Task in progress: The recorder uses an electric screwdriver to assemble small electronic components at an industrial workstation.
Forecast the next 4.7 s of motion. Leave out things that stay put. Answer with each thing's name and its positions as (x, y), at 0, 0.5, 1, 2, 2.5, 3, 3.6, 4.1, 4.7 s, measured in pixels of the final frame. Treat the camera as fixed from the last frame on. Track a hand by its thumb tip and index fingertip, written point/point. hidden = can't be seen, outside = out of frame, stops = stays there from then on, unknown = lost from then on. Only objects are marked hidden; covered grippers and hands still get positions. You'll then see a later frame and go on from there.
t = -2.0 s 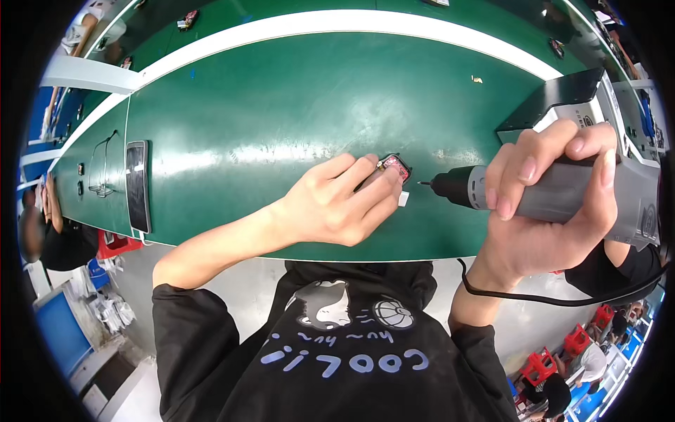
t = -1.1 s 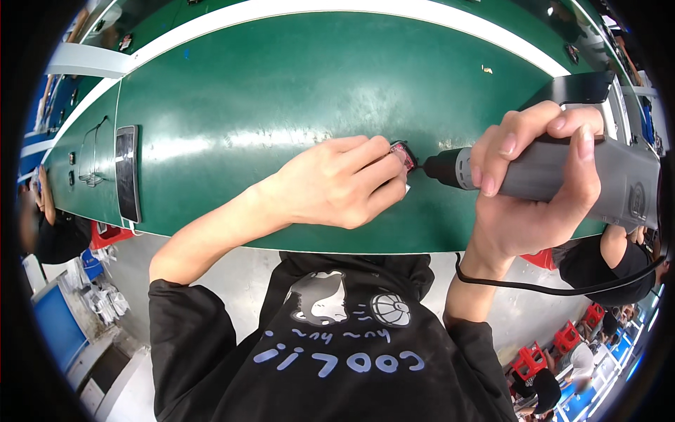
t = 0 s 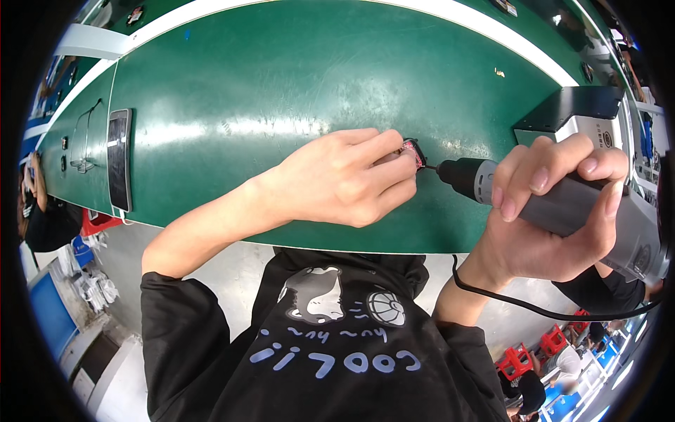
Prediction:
gray electric screwdriver: (554, 200) (549, 195) (552, 199) (549, 191) (553, 192) (554, 192) (547, 190) (550, 195) (592, 217)
left hand: (384, 174)/(395, 167) (384, 175)/(395, 169) (389, 177)/(412, 161) (384, 175)/(406, 163) (386, 174)/(402, 165) (388, 174)/(399, 167) (387, 175)/(400, 166) (385, 177)/(399, 166) (387, 179)/(405, 166)
right hand: (617, 203)/(597, 169) (611, 194)/(589, 159) (615, 197)/(592, 167) (614, 192)/(592, 155) (619, 190)/(594, 157) (619, 188)/(593, 156) (609, 184)/(581, 159) (620, 201)/(596, 162) unknown

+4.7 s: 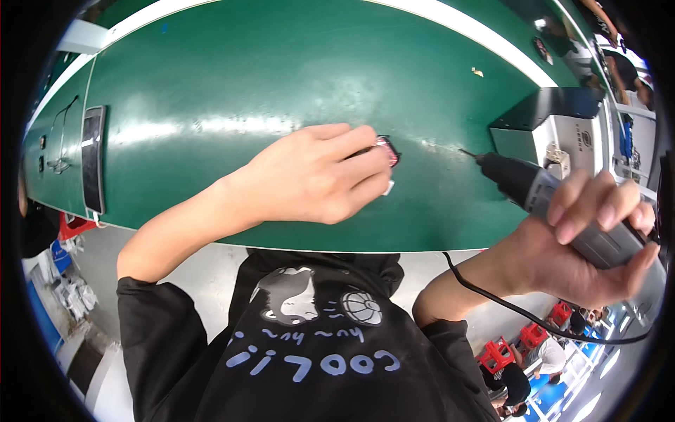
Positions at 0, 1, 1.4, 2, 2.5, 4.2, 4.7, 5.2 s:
gray electric screwdriver: (570, 213) (620, 235) (623, 220) (621, 229) (594, 232) (523, 205) (530, 210) (527, 214)
small black and pink electronic module: (385, 153) (397, 158) (400, 155) (394, 157) (384, 156) stops
left hand: (358, 177)/(376, 164) (355, 170)/(377, 162) (355, 169)/(378, 161) (352, 172)/(376, 159) (354, 172)/(378, 161) (365, 171)/(365, 167) (363, 172)/(363, 169) (359, 175)/(375, 165)
right hand: (647, 272)/(635, 233) (652, 241)/(643, 217) (656, 217)/(641, 199) (655, 228)/(644, 211) (647, 245)/(636, 219) (584, 209)/(568, 182) (591, 216)/(573, 180) (590, 223)/(571, 184)

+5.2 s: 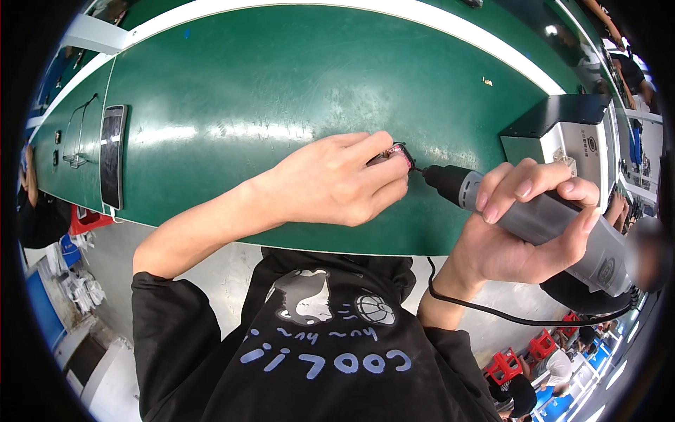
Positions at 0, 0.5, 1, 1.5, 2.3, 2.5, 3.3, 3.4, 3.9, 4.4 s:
gray electric screwdriver: (533, 215) (533, 217) (532, 216) (536, 206) (548, 257) (558, 266) (630, 283) (630, 283) (637, 259) (636, 230)
small black and pink electronic module: (398, 158) (399, 158) (399, 158) (400, 159) (594, 64) stops
small black and pink electronic module: hidden hidden hidden hidden hidden outside (375, 104) stops
small black and pink electronic module: hidden hidden hidden hidden (518, 28) (518, 28) (518, 28) (518, 28) (531, 41) (495, 1)
left hand: (376, 180)/(391, 170) (376, 181)/(391, 171) (377, 178)/(385, 171) (375, 176)/(387, 169) outside outside (367, 114)/(394, 78) (406, 70)/(427, 43) (530, 44)/(534, 34) (495, 4)/outside
right hand: (594, 223)/(574, 185) (594, 223)/(574, 187) (593, 219)/(571, 184) (565, 179)/(550, 174) (512, 214)/(524, 209) (553, 230)/(551, 226) (650, 283)/(648, 269) (650, 285)/(649, 271) (658, 268)/(655, 250) (654, 214)/(645, 204)

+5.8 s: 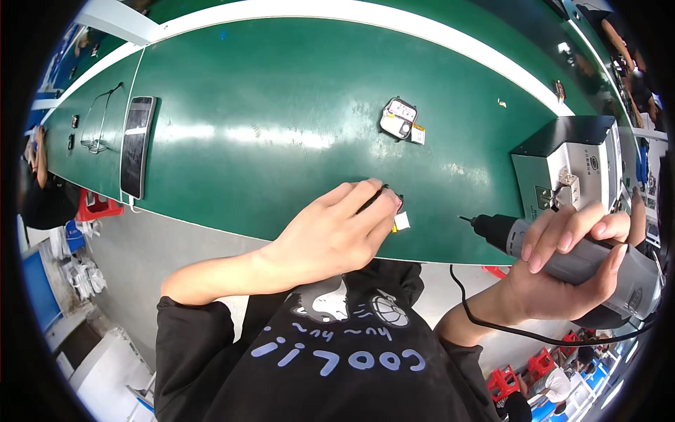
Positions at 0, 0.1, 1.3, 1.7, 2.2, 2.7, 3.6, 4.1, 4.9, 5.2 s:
gray electric screwdriver: (564, 254) (561, 257) (522, 250) (514, 244) (511, 248) (559, 293) (632, 236) (629, 231) (627, 231) (626, 226)
small black and pink electronic module: (399, 119) (399, 119) (399, 119) (399, 119) (399, 119) (399, 119) (405, 153) (419, 159) (421, 161) (426, 165)
small black and pink electronic module: (390, 202) (391, 202) (401, 208) (400, 207) (401, 205) (454, 157) (563, 68) stops
left hand: (374, 219)/(394, 201) (376, 220)/(393, 202) (382, 220)/(394, 209) (382, 222)/(394, 209) (374, 228)/(392, 212) (411, 157)/(428, 144) (381, 163)/(415, 148) (402, 173)/(426, 163) (404, 175)/(429, 161) (415, 181)/(429, 169)
right hand: (623, 256)/(604, 228) (621, 256)/(601, 228) (586, 258)/(557, 232) (577, 241)/(548, 217) (554, 236)/(527, 226) (601, 317)/(598, 286) (656, 225)/(644, 214) (653, 209)/(640, 205) (652, 213)/(633, 210) (653, 208)/(638, 203)

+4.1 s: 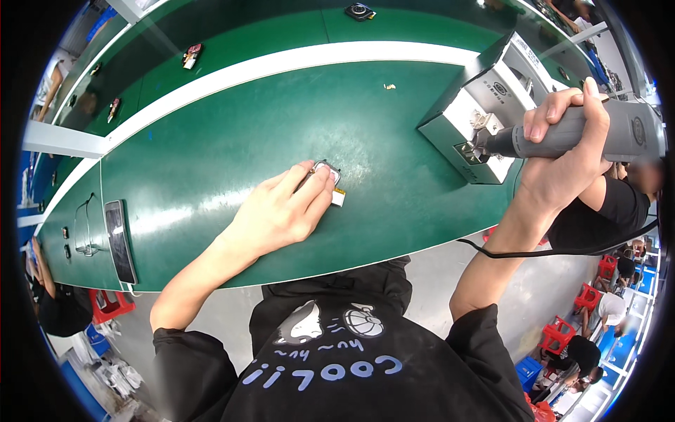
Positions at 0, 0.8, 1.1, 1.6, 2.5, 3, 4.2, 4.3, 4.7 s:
gray electric screwdriver: (572, 133) (570, 134) (568, 130) (568, 137) (519, 156) (445, 157) (439, 148) stops
small black and pink electronic module: (324, 176) (327, 177) (332, 179) (331, 180) (337, 181) stops
left hand: (314, 195)/(328, 177) (317, 195)/(330, 175) (329, 197)/(332, 182) (325, 196)/(333, 183) (330, 196)/(331, 191) (327, 197)/(332, 187) (326, 202)/(333, 190) (328, 203)/(333, 190) unknown
right hand: (589, 89)/(571, 97) (591, 95)/(565, 108) (590, 89)/(569, 96) (602, 105)/(576, 103) (565, 112)/(533, 113) (490, 117)/(442, 116) (449, 105)/(438, 112) stops

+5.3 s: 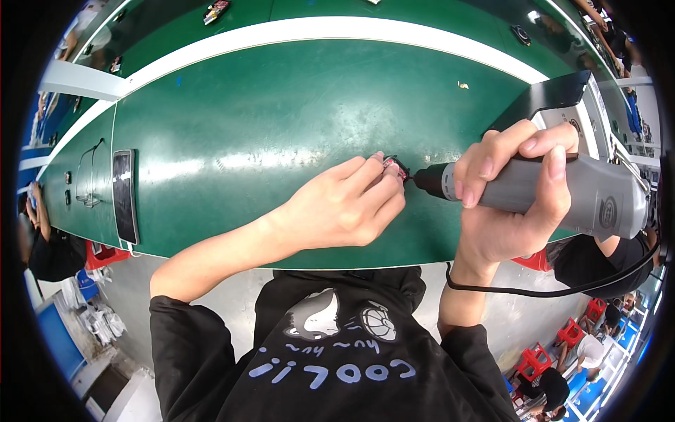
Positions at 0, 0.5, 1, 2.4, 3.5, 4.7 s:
gray electric screwdriver: (530, 188) (531, 194) (536, 185) (635, 221) (633, 199) (556, 181)
small black and pink electronic module: (394, 171) (395, 172) (393, 170) (526, 37) stops
small black and pink electronic module: hidden outside outside (434, 39) (411, 162) (392, 163)
left hand: (380, 195)/(389, 183) (378, 194)/(390, 183) (378, 196)/(386, 184) (415, 53)/(421, 36) (361, 181)/(388, 160) (376, 177)/(380, 174)
right hand: (567, 158)/(535, 150) (564, 165)/(535, 157) (526, 151)/(518, 155) (653, 207)/(644, 192) (653, 175)/(639, 166) (606, 161)/(572, 143)

